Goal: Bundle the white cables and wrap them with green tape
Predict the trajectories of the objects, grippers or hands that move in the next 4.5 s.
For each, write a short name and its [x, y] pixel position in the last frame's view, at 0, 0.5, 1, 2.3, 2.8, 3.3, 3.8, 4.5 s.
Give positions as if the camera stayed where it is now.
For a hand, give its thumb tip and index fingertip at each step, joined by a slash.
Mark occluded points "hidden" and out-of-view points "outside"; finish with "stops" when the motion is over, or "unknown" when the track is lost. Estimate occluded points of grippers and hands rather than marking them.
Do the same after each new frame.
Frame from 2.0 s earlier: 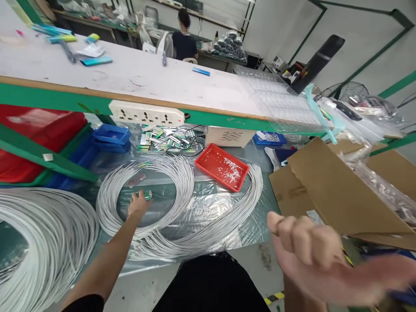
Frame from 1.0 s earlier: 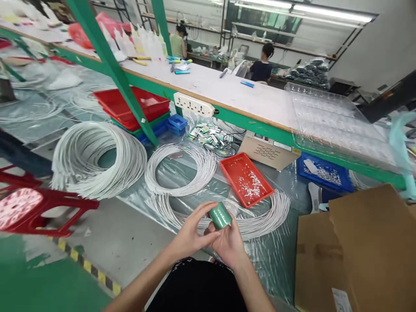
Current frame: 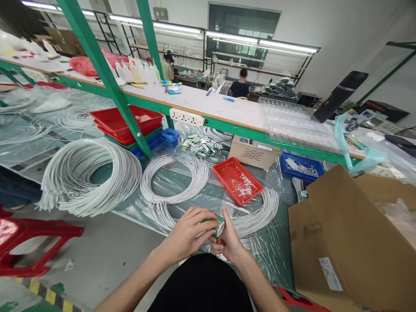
green tape roll: [218, 226] [203, 237] [191, 236] [202, 229] [205, 225] [198, 217] [200, 212] [213, 210]
left hand: [212, 230]/[219, 227] [208, 233]/[212, 232] [204, 237]/[210, 235] [203, 233]/[209, 233] [200, 228]/[208, 224] [199, 225]/[202, 223] [201, 222]/[198, 229] [202, 220]/[199, 226]
right hand: [224, 207]/[215, 234] [218, 212]/[209, 240] [215, 216]/[206, 243] [214, 219]/[204, 240] [220, 214]/[212, 241] [222, 213]/[212, 241] [222, 212]/[211, 240] [224, 211]/[214, 237]

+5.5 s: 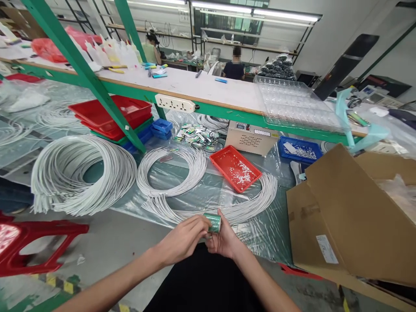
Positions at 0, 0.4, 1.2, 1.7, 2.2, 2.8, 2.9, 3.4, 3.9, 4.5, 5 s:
green tape roll: [212, 222] [218, 228] [211, 190] [208, 177] stops
curved bundle of white cables: [213, 215] [213, 215] [233, 209] [232, 214] [232, 211] [233, 211] [232, 211] [235, 211] [234, 212] [225, 215] [226, 218]
left hand: [204, 231]/[208, 237] [217, 218]/[217, 224] [210, 189]/[211, 187] [231, 227]/[231, 208] [229, 220]/[231, 211] [228, 217]/[230, 211] [228, 215]/[230, 211] [228, 216]/[230, 211] [232, 220]/[231, 212] [215, 223]/[216, 215] [212, 185]/[211, 186]
right hand: [219, 208]/[205, 228] [225, 216]/[215, 223] [236, 221]/[233, 204] [243, 222]/[234, 209] [240, 218]/[234, 210] [234, 216]/[234, 211] [234, 215]/[233, 210] [235, 216]/[234, 211] [239, 220]/[234, 214] [238, 224]/[236, 218] [237, 227]/[234, 221]

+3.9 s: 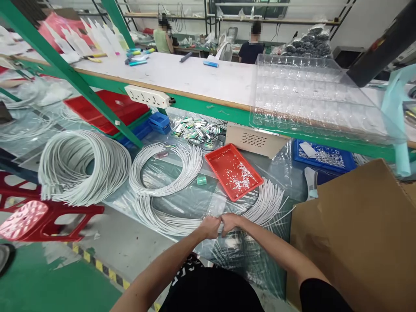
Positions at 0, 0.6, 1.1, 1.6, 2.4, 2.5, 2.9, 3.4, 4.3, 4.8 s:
green tape roll: [202, 180] [202, 180] [202, 180] [204, 188] [203, 209] [203, 209] [202, 209] [202, 209] [210, 219] [215, 225]
curved bundle of white cables: [218, 226] [207, 228] [209, 232] [212, 232] [214, 234] [214, 234] [213, 234] [213, 235] [217, 232] [217, 234]
left hand: [217, 233]/[219, 222] [198, 233]/[203, 223] [201, 190]/[201, 189] [203, 185]/[203, 189] [203, 205]/[205, 203] [204, 206]/[205, 204] [207, 205]/[208, 205] [206, 201]/[203, 199] [217, 220]/[217, 224] [215, 236]/[216, 238]
right hand: [225, 234]/[222, 225] [222, 239]/[222, 231] [221, 242]/[221, 233] [221, 241]/[221, 231] [222, 243]/[223, 235] [222, 243]/[223, 235] [222, 243]/[221, 233] [223, 244]/[221, 232] [223, 242]/[222, 233] [223, 244]/[225, 237]

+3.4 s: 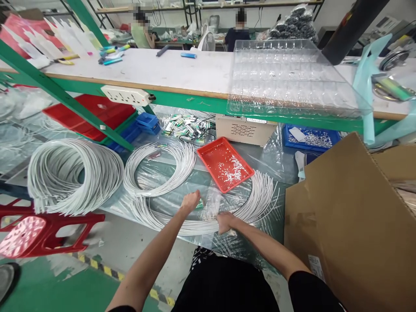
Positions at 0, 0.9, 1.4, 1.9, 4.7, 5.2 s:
green tape roll: [199, 205] [207, 213] [212, 218] [214, 221] [213, 214] [213, 214]
left hand: [201, 197]/[198, 195] [213, 213]/[213, 217] [212, 228]/[213, 230] [214, 230]/[216, 223] [212, 251]/[215, 230] [215, 233]/[212, 226]
right hand: [222, 235]/[219, 223] [221, 233]/[220, 225] [221, 235]/[223, 228] [223, 233]/[224, 229] [213, 236]/[220, 231] unknown

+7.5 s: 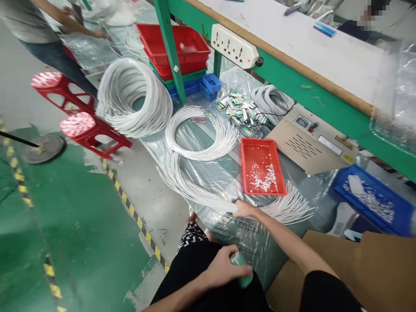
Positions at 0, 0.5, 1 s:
green tape roll: [241, 268] [220, 226] [225, 225]
left hand: [243, 257]/[239, 248] [223, 225]/[226, 213] [231, 221]/[225, 205]

